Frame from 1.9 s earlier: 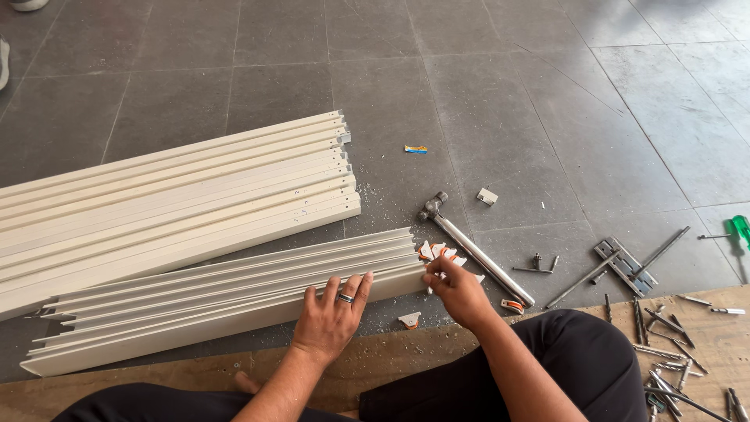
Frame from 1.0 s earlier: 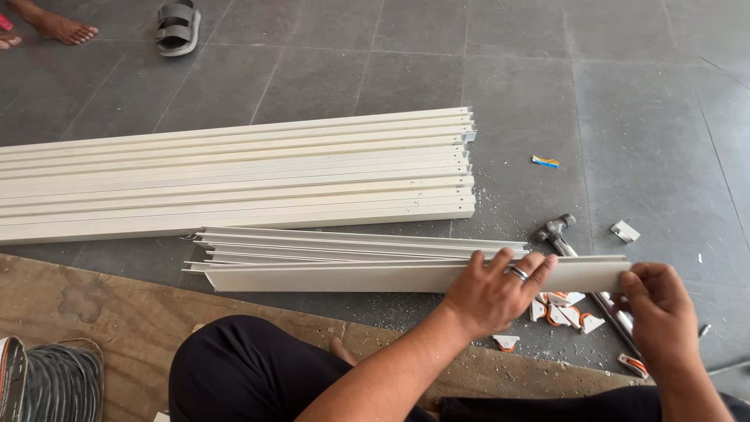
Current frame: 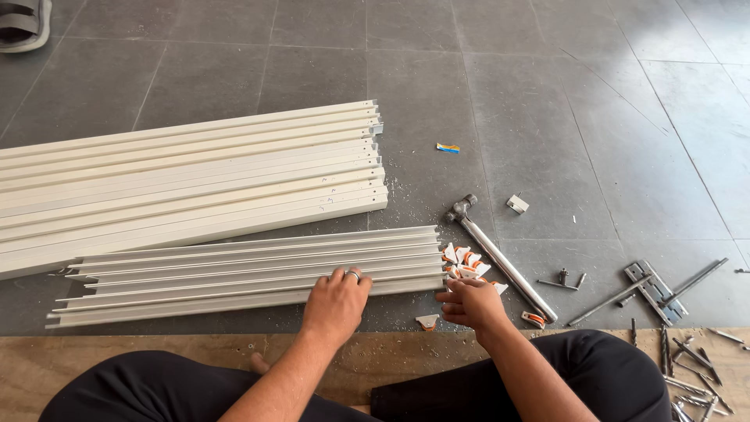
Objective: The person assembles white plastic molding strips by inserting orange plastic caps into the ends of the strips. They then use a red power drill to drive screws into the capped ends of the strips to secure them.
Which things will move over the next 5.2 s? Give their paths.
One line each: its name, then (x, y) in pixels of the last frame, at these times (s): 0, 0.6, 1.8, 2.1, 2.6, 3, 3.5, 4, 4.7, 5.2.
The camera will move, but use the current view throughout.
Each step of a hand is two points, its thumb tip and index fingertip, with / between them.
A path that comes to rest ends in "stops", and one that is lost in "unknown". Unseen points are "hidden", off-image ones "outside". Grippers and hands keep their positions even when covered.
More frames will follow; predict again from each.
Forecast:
orange and white roller cap: (428, 321) (425, 318) (413, 283) stops
orange and white roller cap: hidden hidden hidden (456, 252) (432, 270) (415, 273) stops
orange and white roller cap: hidden hidden hidden hidden hidden hidden hidden (432, 260) (415, 263) (415, 263)
orange and white roller cap: hidden hidden hidden hidden hidden hidden hidden hidden (442, 264) (433, 246)
left hand: (350, 293)/(357, 286) (364, 303)/(365, 228) (347, 309)/(346, 236) stops
right hand: (452, 281)/(448, 284) (426, 323)/(430, 312) (459, 261)/(463, 250) (451, 260)/(454, 252) (445, 271)/(438, 265) (432, 270)/(435, 266) (448, 249)/(452, 242) (444, 256)/(440, 256) (445, 264)/(448, 261) (445, 252)/(442, 248)

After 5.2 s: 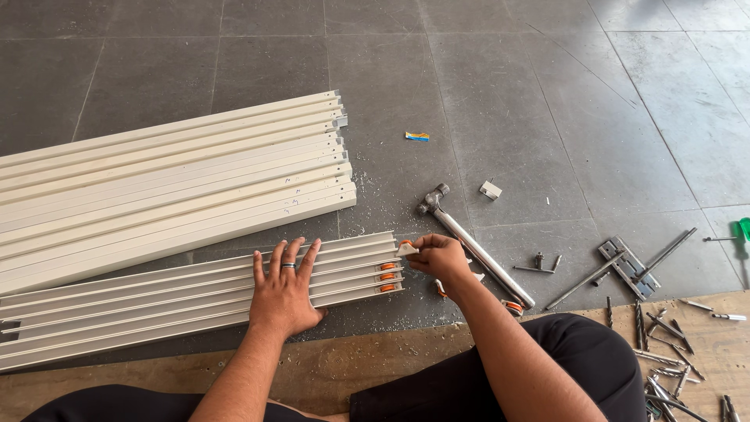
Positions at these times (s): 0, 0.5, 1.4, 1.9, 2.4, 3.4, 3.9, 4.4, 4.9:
orange and white roller cap: (405, 247) (407, 249) (386, 256) stops
orange and white roller cap: hidden hidden (435, 253) (427, 252) (400, 242) (385, 247) stops
orange and white roller cap: hidden hidden hidden hidden hidden (420, 238) (404, 234) (400, 234) (384, 238)
right hand: (418, 253)/(415, 249) (418, 247)/(413, 243) (435, 250)/(440, 245) (434, 245)/(429, 241) (408, 234)/(409, 240) (419, 230)/(414, 228) (417, 229)/(408, 218) (409, 230)/(411, 225) (440, 243)/(438, 229)

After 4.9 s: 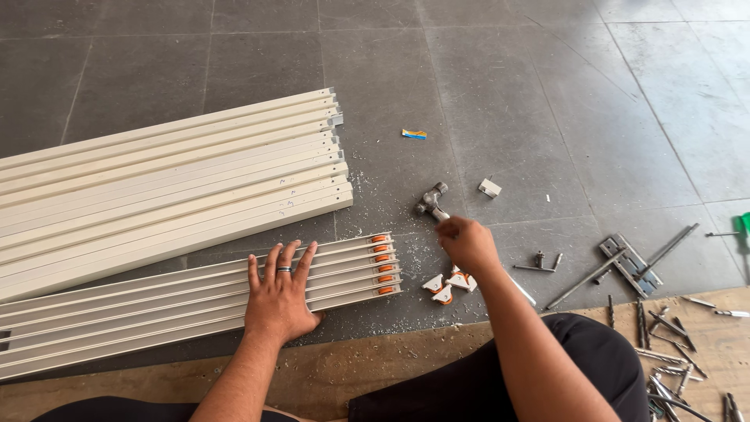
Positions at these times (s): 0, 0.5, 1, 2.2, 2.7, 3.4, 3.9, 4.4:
orange and white roller cap: (434, 284) (425, 256) (414, 266) stops
gray plastic screw container: hidden hidden hidden outside outside (435, 236) (414, 198) (425, 197)
shallow gray container lid: hidden hidden hidden hidden outside (453, 226) (432, 225) (410, 235)
left hand: (313, 322)/(310, 246) (316, 322)/(310, 246) (319, 324)/(311, 245) (331, 287)/(318, 248) (371, 296)/(355, 247) (403, 259)/(403, 211) (376, 230)/(382, 179) (370, 210)/(403, 189)
right hand: (436, 241)/(434, 227) (421, 261)/(428, 257) (463, 276)/(467, 261) outside outside (438, 249)/(428, 210) (428, 216)/(422, 212) (424, 225)/(418, 217)

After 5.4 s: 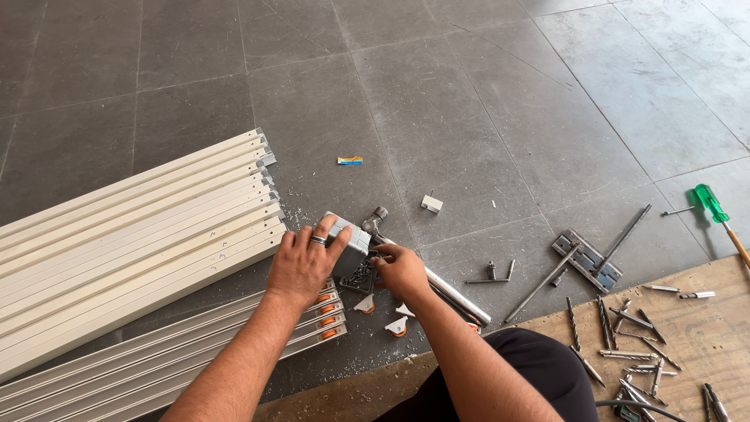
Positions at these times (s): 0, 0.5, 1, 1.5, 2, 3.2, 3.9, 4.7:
gray plastic screw container: (345, 244) (330, 225) (323, 216) (337, 216) stops
shallow gray container lid: (359, 277) (367, 259) (369, 252) stops
red power drill: outside outside outside outside outside (669, 175) (506, 167) (492, 182)
left hand: (315, 253)/(348, 229) (330, 253)/(305, 206) (344, 241)/(294, 216) (351, 255)/(323, 214) (374, 281)/(359, 249) (324, 311)/(310, 290) (354, 267)/(350, 248) (368, 248)/(366, 248)
right hand: (374, 261)/(376, 250) (379, 248)/(384, 236) (390, 247)/(397, 236) (455, 239)/(458, 228) outside (637, 297)/(626, 240) (505, 220)/(497, 179) (494, 221)/(489, 197)

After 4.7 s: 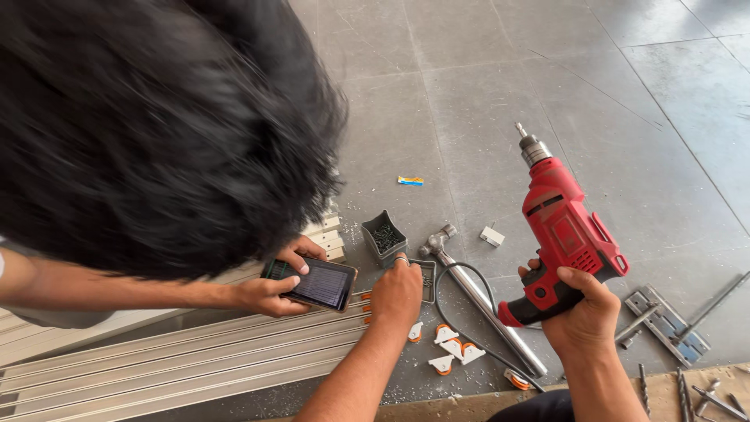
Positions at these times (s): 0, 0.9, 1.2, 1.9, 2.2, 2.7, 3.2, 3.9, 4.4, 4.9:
red power drill: (562, 220) (547, 259) (467, 332) (419, 352) (418, 358) stops
left hand: (411, 276)/(409, 276) (420, 282)/(425, 281) (331, 329)/(348, 325) (307, 358)/(322, 363) (310, 363)/(327, 369) (304, 361)/(324, 364) (307, 365)/(322, 372) (300, 354)/(317, 359) stops
right hand: (565, 272)/(560, 240) (573, 311)/(553, 266) (526, 370)/(512, 310) (465, 378)/(430, 333) (468, 382)/(422, 334) (461, 379)/(424, 335) (453, 387)/(419, 345) (449, 395)/(421, 337) stops

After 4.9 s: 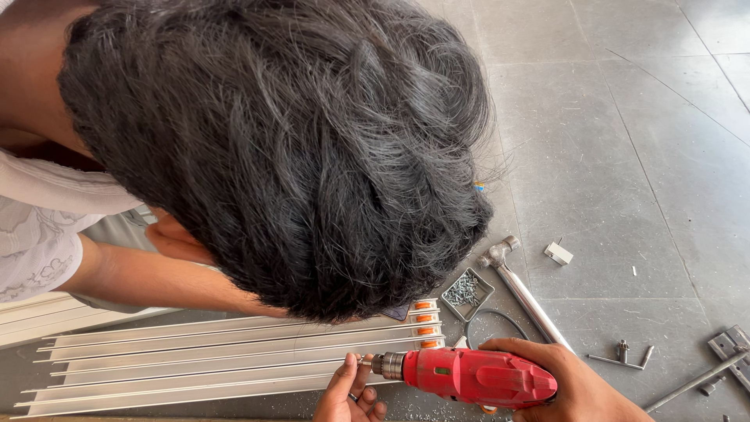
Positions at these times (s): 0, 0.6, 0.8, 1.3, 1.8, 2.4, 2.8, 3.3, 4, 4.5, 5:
red power drill: (478, 377) (478, 378) (478, 378) (478, 379) (477, 378) (485, 376) (486, 374) (486, 375) (489, 376) (491, 376) (504, 376)
left hand: (348, 354)/(363, 361) (348, 354)/(363, 362) (348, 355)/(363, 364) (348, 355)/(363, 365) (347, 353)/(359, 361) (352, 351)/(366, 359) (352, 349)/(367, 356) (353, 352)/(367, 357) (355, 353)/(370, 360) (356, 353)/(371, 359) (367, 362)/(381, 363)
right hand: (519, 416)/(484, 351) (520, 416)/(487, 353) (521, 416)/(484, 353) (522, 417)/(485, 356) (513, 421)/(478, 353) (519, 415)/(486, 344) (521, 416)/(485, 345) (525, 416)/(482, 345) (528, 418)/(488, 352) (529, 419)/(489, 350) (548, 413)/(501, 343)

